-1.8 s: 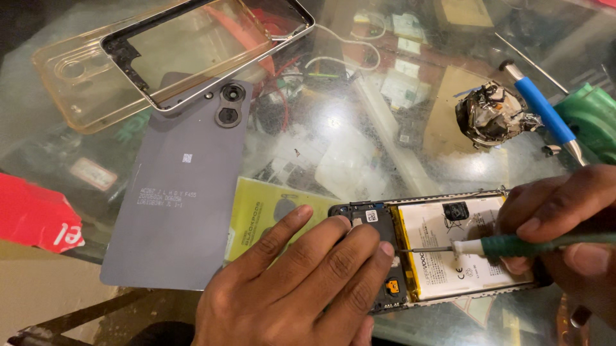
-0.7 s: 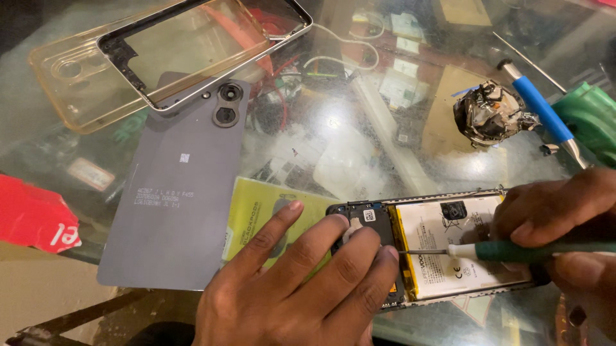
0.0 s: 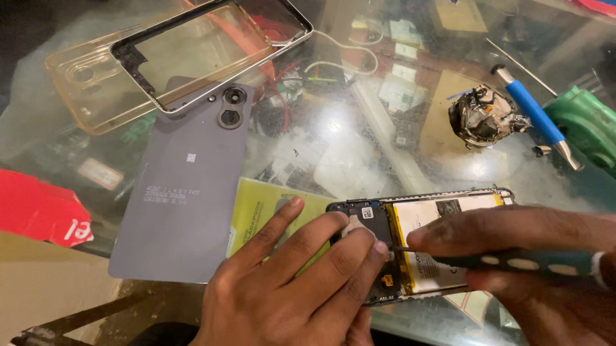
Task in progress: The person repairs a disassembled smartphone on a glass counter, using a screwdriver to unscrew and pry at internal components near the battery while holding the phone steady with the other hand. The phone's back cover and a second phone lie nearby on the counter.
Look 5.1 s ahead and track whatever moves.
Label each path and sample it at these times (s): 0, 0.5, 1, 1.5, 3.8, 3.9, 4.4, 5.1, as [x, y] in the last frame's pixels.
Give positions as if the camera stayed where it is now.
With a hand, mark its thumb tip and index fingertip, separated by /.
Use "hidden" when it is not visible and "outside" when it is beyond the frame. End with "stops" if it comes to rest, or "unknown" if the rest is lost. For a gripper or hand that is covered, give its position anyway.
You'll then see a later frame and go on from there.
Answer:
opened smartphone with exposed battery: [431, 246] [430, 248] [428, 249] [426, 247] [396, 266] [378, 250] [383, 222] [377, 188]
green screwdriver with white collar: [510, 261] [505, 240] [494, 243] [481, 241] hidden outside outside outside
left hand: [359, 298]/[377, 248] [358, 303]/[375, 252] [357, 302]/[374, 248] [357, 296]/[375, 244] [333, 287]/[335, 255] [359, 298]/[329, 250] [349, 326]/[338, 255] [377, 287]/[367, 230]
right hand: [480, 271]/[471, 243] [452, 269]/[472, 209] [430, 254]/[430, 215] [435, 264]/[438, 218] unknown

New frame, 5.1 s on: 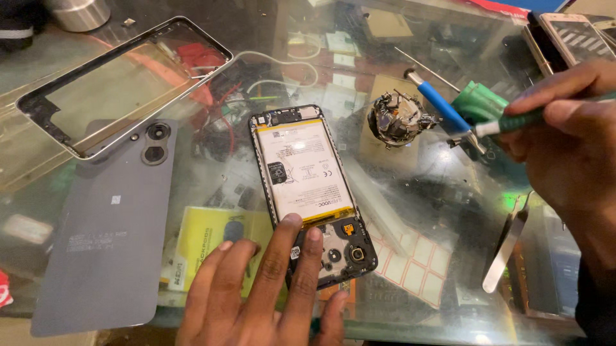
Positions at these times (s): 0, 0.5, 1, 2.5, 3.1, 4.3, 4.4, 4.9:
opened smartphone with exposed battery: [312, 196] [312, 198] [314, 194] [298, 187] [300, 187] [293, 192] stops
green screwdriver with white collar: [531, 118] [519, 146] [504, 162] [410, 247] [401, 256] [389, 237] [386, 251] [366, 264]
left hand: [324, 290]/[307, 237] [270, 303]/[284, 256] [274, 279]/[285, 247] [294, 272]/[277, 260] [296, 280]/[272, 275] [290, 289]/[269, 222] [289, 288]/[266, 219] [293, 287]/[260, 217]
right hand: [556, 112]/[528, 122] [513, 151]/[481, 143] [532, 150]/[510, 155] [438, 240]/[404, 233] [415, 254]/[386, 245] [382, 249]/[371, 223] [348, 278]/[355, 220] [337, 275]/[323, 241]

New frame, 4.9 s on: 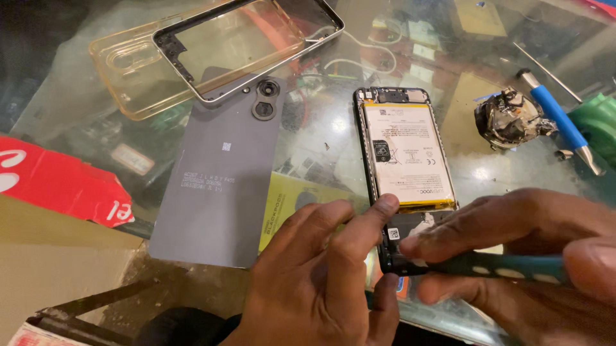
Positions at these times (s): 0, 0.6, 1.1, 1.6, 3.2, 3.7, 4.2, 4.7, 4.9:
opened smartphone with exposed battery: [411, 177] [410, 177] [410, 177] [410, 179] [409, 183] [399, 187] stops
green screwdriver with white collar: [491, 267] [487, 242] [490, 257] [483, 247] outside outside outside outside outside
left hand: [383, 273]/[384, 197] [385, 276]/[383, 197] [384, 275]/[385, 196] [388, 278]/[383, 201] [368, 266]/[389, 218] [350, 276]/[374, 220] [344, 273]/[369, 222] stops
right hand: [462, 271]/[427, 234] [476, 269]/[444, 227] [534, 221]/[437, 234] [543, 229]/[466, 243] outside outside outside outside outside

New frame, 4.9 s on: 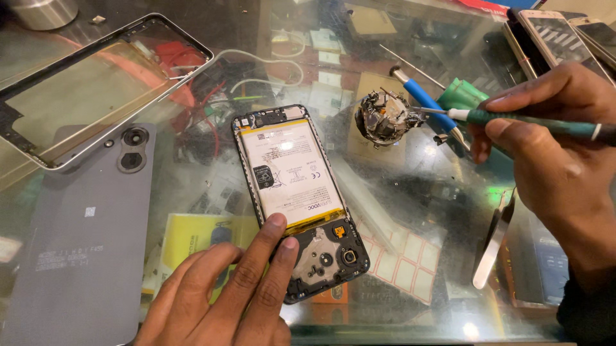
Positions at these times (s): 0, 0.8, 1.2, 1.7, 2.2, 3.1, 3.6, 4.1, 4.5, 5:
green screwdriver with white collar: [518, 121] [507, 118] [502, 115] [514, 115] [506, 116] [514, 124] [514, 121] [506, 141] [462, 179] [453, 171]
right hand: [503, 121]/[506, 110] [485, 115]/[492, 103] [483, 113]/[488, 103] [494, 112]/[498, 102] [490, 113]/[492, 104] [492, 125]/[496, 112] [497, 120]/[501, 108] [498, 146]/[502, 135] [472, 186]/[462, 175] [462, 181]/[456, 170]

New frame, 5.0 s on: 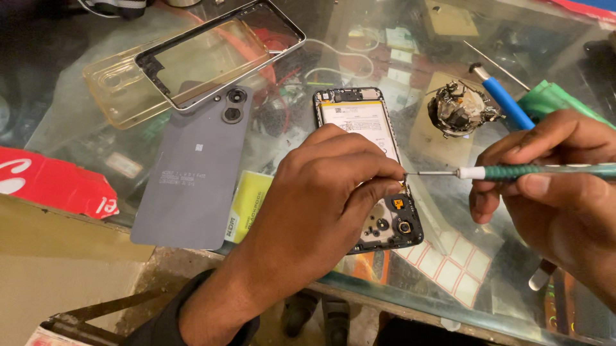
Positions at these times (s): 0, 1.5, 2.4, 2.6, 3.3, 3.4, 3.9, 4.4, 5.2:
green screwdriver with white collar: [525, 172] [509, 184] [473, 240] stops
left hand: [390, 186]/[394, 176] [339, 226]/[354, 198] [328, 275]/[334, 256] [329, 280]/[338, 255] [327, 279]/[345, 259] [327, 278]/[345, 259] [329, 282]/[344, 260] [329, 278]/[348, 256] [333, 280]/[350, 254]
right hand: [533, 183]/[528, 172] [518, 194]/[517, 185] [480, 251]/[470, 226] [471, 253]/[464, 227] [482, 257]/[474, 228] [482, 255]/[473, 229] [481, 256]/[472, 229] [478, 254]/[469, 227] [484, 259]/[477, 228]

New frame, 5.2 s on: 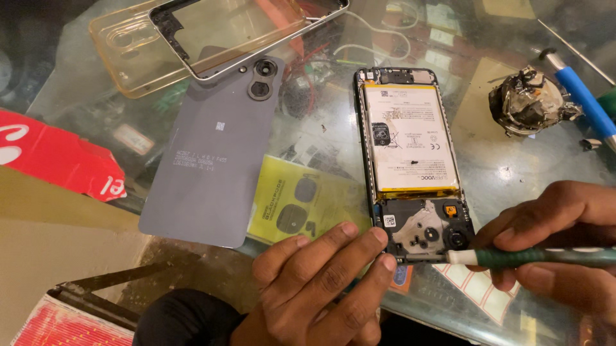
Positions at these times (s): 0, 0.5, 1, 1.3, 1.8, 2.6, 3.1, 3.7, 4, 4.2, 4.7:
opened smartphone with exposed battery: [413, 161] [413, 161] [414, 161] [414, 161] [414, 162] [411, 162] [413, 162] [413, 161] [421, 164] [431, 169] [432, 171]
green screwdriver with white collar: [515, 257] [529, 233] [537, 166] [522, 180] [510, 204] [507, 263] [505, 270] [516, 294] [509, 302] [514, 258] [517, 243]
left hand: [363, 289]/[385, 263] [369, 290]/[387, 264] [357, 294]/[382, 263] [360, 293]/[382, 266] [372, 288]/[387, 268] [370, 291]/[389, 260] [372, 288]/[385, 258] [366, 287]/[383, 250] [364, 290]/[379, 254] [370, 289]/[386, 246] [384, 272]/[396, 223]
right hand: [525, 275]/[523, 241] [571, 246]/[553, 210] [598, 180]/[555, 148] [507, 194]/[460, 194] [496, 219]/[455, 217] [464, 269]/[444, 233] [443, 278]/[440, 231] [405, 285]/[391, 239] [439, 285]/[456, 260] [434, 279]/[438, 244] [442, 259]/[430, 241]

